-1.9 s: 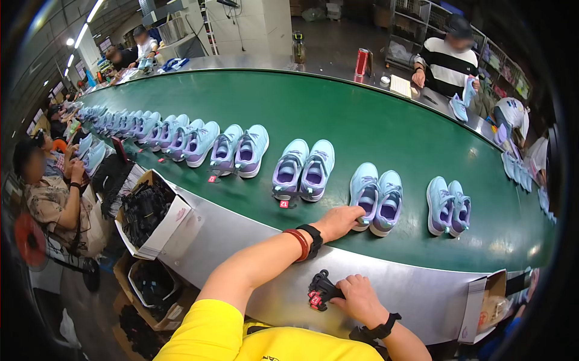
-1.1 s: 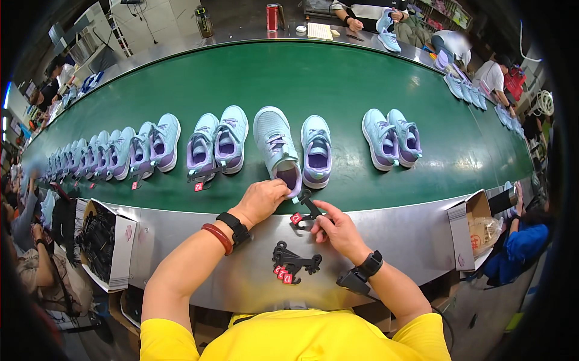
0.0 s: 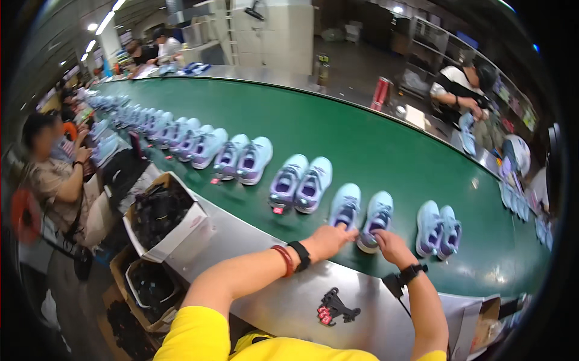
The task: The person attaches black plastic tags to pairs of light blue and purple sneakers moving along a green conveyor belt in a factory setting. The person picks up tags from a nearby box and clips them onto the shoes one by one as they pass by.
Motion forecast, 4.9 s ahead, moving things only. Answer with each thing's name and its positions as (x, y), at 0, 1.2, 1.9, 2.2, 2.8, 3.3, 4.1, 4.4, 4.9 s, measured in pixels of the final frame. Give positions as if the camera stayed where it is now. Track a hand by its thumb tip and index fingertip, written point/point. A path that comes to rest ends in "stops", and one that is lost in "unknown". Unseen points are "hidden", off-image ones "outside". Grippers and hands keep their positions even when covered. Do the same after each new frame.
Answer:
light blue and purple sneaker: (344, 207) (345, 196) (339, 198) (331, 198) (330, 199) (325, 193) stops
light blue and purple sneaker: (376, 219) (373, 206) (360, 209) stops
light blue and purple sneaker: (428, 228) (428, 228) (423, 225) (408, 231) (397, 235) (396, 233) (392, 232) (392, 229) (390, 224)
light blue and purple sneaker: (448, 232) (448, 232) (446, 225) (429, 231) (421, 235) (419, 233) (411, 235) stops
black plastic hanger tag with red label: hidden (360, 233) (346, 237) stops
black plastic hanger tag with red label: (336, 307) (336, 307) (336, 307) (336, 307) (336, 307) (336, 307) (336, 307) (363, 308) (405, 275)
left hand: (345, 243)/(351, 236) (340, 233)/(347, 228) (335, 233)/(337, 231) (329, 231)/(333, 228) (314, 232)/(338, 214) (341, 257)/(364, 246) (367, 259)/(381, 245) (377, 256)/(388, 246) (375, 261)/(380, 258)
right hand: (375, 237)/(375, 227) (365, 232)/(366, 220) (416, 250)/(427, 238) (401, 257)/(411, 246) (389, 262)/(400, 252) (390, 258)/(401, 247) (375, 302)/(379, 287) (359, 320)/(366, 308) (398, 286)/(398, 274)

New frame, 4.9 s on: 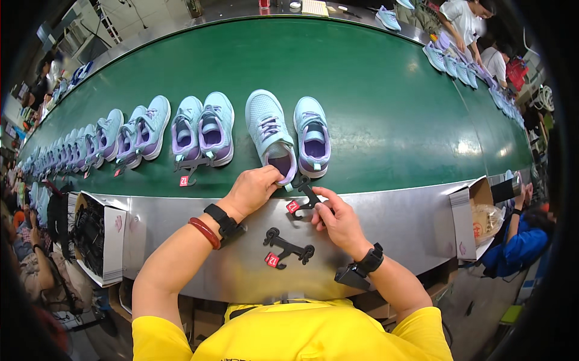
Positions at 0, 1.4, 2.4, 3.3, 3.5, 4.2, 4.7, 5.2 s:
light blue and purple sneaker: (271, 135) (279, 134) (217, 134) stops
light blue and purple sneaker: (312, 136) (335, 128) (255, 130) stops
black plastic hanger tag with red label: (305, 197) (306, 171) (232, 173) stops
left hand: (276, 184)/(280, 178) (282, 175)/(293, 169) (291, 199)/(288, 166) (281, 185)/(279, 157) (280, 186)/(282, 157) (287, 195)/(298, 182) (288, 193)/(293, 185) (292, 193)/(296, 185)
right hand: (316, 207)/(312, 191) (326, 169)/(336, 160) (355, 180)/(355, 174) (358, 166)/(357, 167) (357, 166)/(356, 167) (357, 167)/(355, 167) (357, 168)/(355, 168) (360, 164)/(358, 165)

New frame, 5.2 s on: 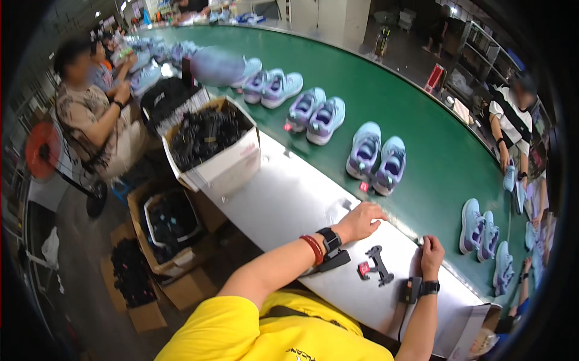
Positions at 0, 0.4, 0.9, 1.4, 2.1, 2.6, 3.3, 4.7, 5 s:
black plastic hanger tag with red label: (376, 265) (381, 294) (394, 303) stops
left hand: (378, 224)/(385, 220) (370, 291)/(386, 273) (368, 284)/(376, 274) (374, 282)/(374, 279) (369, 284)/(368, 283) (359, 291)/(364, 288) (387, 244)/(391, 243) (399, 257)/(401, 255) (405, 256)/(407, 253)
right hand: (427, 239)/(426, 239) (435, 242)/(433, 243) (438, 243)/(439, 243) (445, 243)/(446, 240) (434, 249)/(438, 249) (426, 256)/(429, 258) (425, 258)/(425, 261) (433, 263)/(433, 266) (437, 262)/(437, 265)

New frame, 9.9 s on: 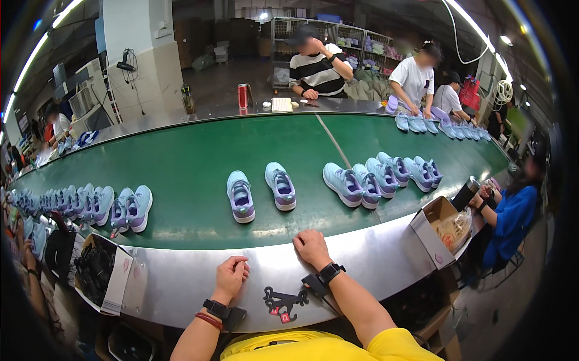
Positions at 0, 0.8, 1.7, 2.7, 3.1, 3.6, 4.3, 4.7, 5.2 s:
light blue and purple sneaker: (241, 196) (241, 196) (241, 196) (241, 196) (241, 196) (241, 196) (212, 184) (221, 181) (214, 188)
black plastic hanger tag with red label: (284, 301) (284, 301) (284, 301) (284, 301) (284, 301) (284, 301) (285, 300) (288, 300) (259, 230)
left hand: (242, 262)/(247, 261) (243, 263)/(248, 262) (245, 262)/(250, 259) (243, 261)/(249, 260) (243, 263)/(249, 261) (228, 256)/(230, 248) (221, 222)/(221, 215) (233, 228)/(236, 222) (233, 236)/(234, 231)
right hand: (295, 239)/(298, 242) (295, 241)/(299, 242) (295, 238)/(299, 240) (295, 238)/(298, 241) (294, 239)/(298, 241) (297, 255)/(297, 250) (294, 308)/(295, 295) (303, 306)/(304, 295) (267, 234)/(261, 228)

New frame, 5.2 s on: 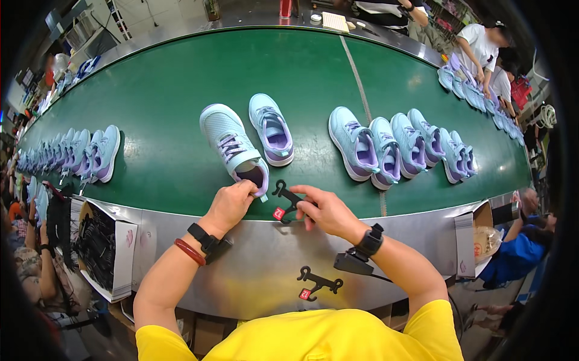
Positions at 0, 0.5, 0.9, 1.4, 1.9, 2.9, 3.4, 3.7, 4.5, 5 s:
light blue and purple sneaker: (233, 149) (239, 146) (226, 146) (229, 146) (226, 146) (213, 144) stops
light blue and purple sneaker: (271, 129) (271, 129) (271, 129) (279, 127) (288, 125) (250, 139) stops
light blue and purple sneaker: (353, 143) (353, 143) (353, 143) (353, 143) (353, 143) (331, 138) (324, 141) (323, 141) (323, 142) (322, 151)
light blue and purple sneaker: (384, 153) (384, 153) (384, 153) (384, 153) (384, 153) (384, 153) (384, 153) (384, 153) (384, 153) (360, 151)
black plastic hanger tag with red label: (291, 200) (273, 217) (271, 184) (265, 171) (261, 174) (241, 178) stops
black plastic hanger tag with red label: (318, 282) (318, 282) (318, 282) (318, 282) (318, 282) (341, 284) (346, 266) (370, 199) (356, 206) hidden
left hand: (252, 195)/(254, 190) (251, 191)/(253, 184) (257, 189)/(263, 175) (247, 181)/(255, 174) (246, 182)/(253, 176) (335, 177)/(343, 153) (326, 166)/(333, 146) (338, 178)/(342, 166) (345, 195)/(358, 182) (328, 189)/(335, 179)
right hand: (301, 205)/(292, 193) (282, 214)/(272, 205) (289, 157)/(282, 146) (285, 168)/(292, 157) (281, 170)/(286, 161) (352, 290)/(355, 275) (356, 273)/(359, 265) (375, 215)/(370, 194) (368, 201)/(356, 195) (368, 189)/(372, 175)

